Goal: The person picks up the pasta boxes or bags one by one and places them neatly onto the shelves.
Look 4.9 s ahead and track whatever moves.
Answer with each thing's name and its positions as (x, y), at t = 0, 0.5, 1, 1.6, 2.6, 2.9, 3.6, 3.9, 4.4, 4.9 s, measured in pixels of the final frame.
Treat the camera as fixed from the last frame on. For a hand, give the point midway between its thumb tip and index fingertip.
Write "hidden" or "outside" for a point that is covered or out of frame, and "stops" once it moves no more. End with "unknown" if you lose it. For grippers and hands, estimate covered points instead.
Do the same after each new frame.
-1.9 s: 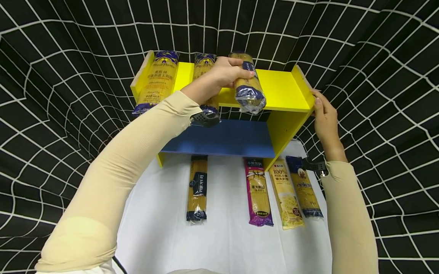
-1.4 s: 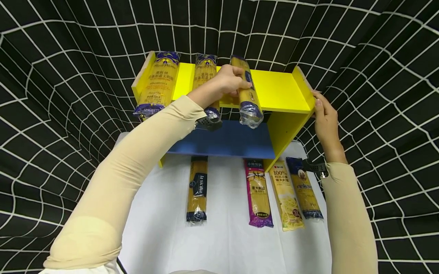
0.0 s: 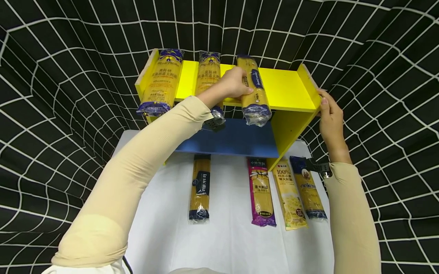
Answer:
left hand: (255, 84) (252, 84) (251, 63) (238, 149) (207, 179) (207, 179) (209, 179) (208, 179) (205, 180) (197, 180)

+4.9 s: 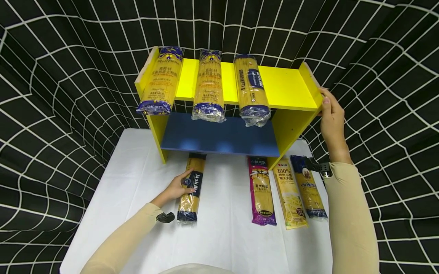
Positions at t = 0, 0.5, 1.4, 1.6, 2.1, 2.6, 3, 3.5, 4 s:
La Sicilia spaghetti bag with navy band: (192, 187) (177, 191) (147, 198) (139, 193) (126, 161) (111, 116) (115, 80) (165, 60) (231, 51)
left hand: (198, 179) (183, 184) (152, 190) (144, 185) (127, 152) (111, 105) (115, 66) (168, 42) (233, 32)

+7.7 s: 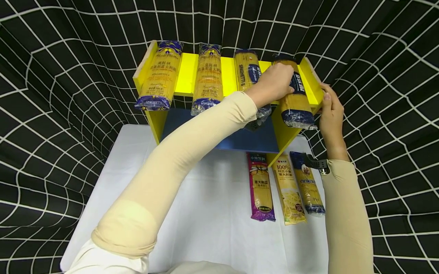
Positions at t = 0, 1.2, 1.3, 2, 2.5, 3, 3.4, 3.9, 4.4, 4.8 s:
La Sicilia spaghetti bag with navy band: (294, 91) (305, 90) stops
left hand: (297, 85) (307, 97) (307, 96) (278, 49) (174, 44) (140, 76) (144, 76) stops
right hand: (328, 88) (329, 89) (330, 89) (329, 88) (330, 88) (329, 88) (330, 89) (306, 136) (273, 176) (267, 185)

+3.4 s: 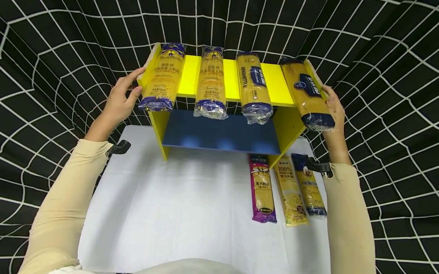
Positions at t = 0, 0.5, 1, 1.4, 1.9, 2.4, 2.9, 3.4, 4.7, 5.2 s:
magenta-edged spaghetti bag: (262, 188) (262, 188) (262, 188) (261, 187) (261, 186) (261, 187) (258, 187) (250, 190) (219, 181) (219, 164)
right hand: (332, 91) (308, 138) (274, 178) (268, 186) (267, 184) (266, 184) (262, 184) (253, 188) (223, 182) (223, 162)

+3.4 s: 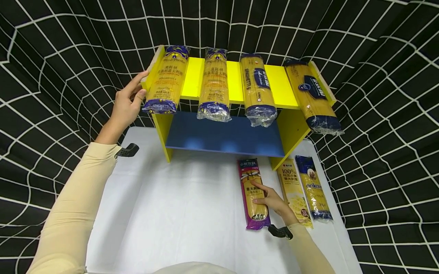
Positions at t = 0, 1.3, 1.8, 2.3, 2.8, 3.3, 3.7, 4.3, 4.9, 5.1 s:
magenta-edged spaghetti bag: (253, 193) (222, 184) (222, 166) (217, 154) (214, 152) (213, 150) (213, 151) (213, 151) (208, 146) (204, 145)
right hand: (256, 191) (226, 185) (226, 165) (221, 153) (218, 150) (221, 149) (225, 166) (224, 169) (219, 164) (216, 162)

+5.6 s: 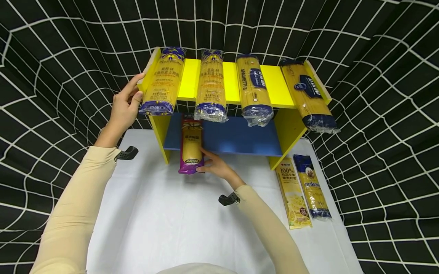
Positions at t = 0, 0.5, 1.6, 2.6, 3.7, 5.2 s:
magenta-edged spaghetti bag: (192, 143) (182, 140) (175, 138) stops
right hand: (203, 158) (191, 154) (182, 153) (191, 151) (229, 144) (302, 175)

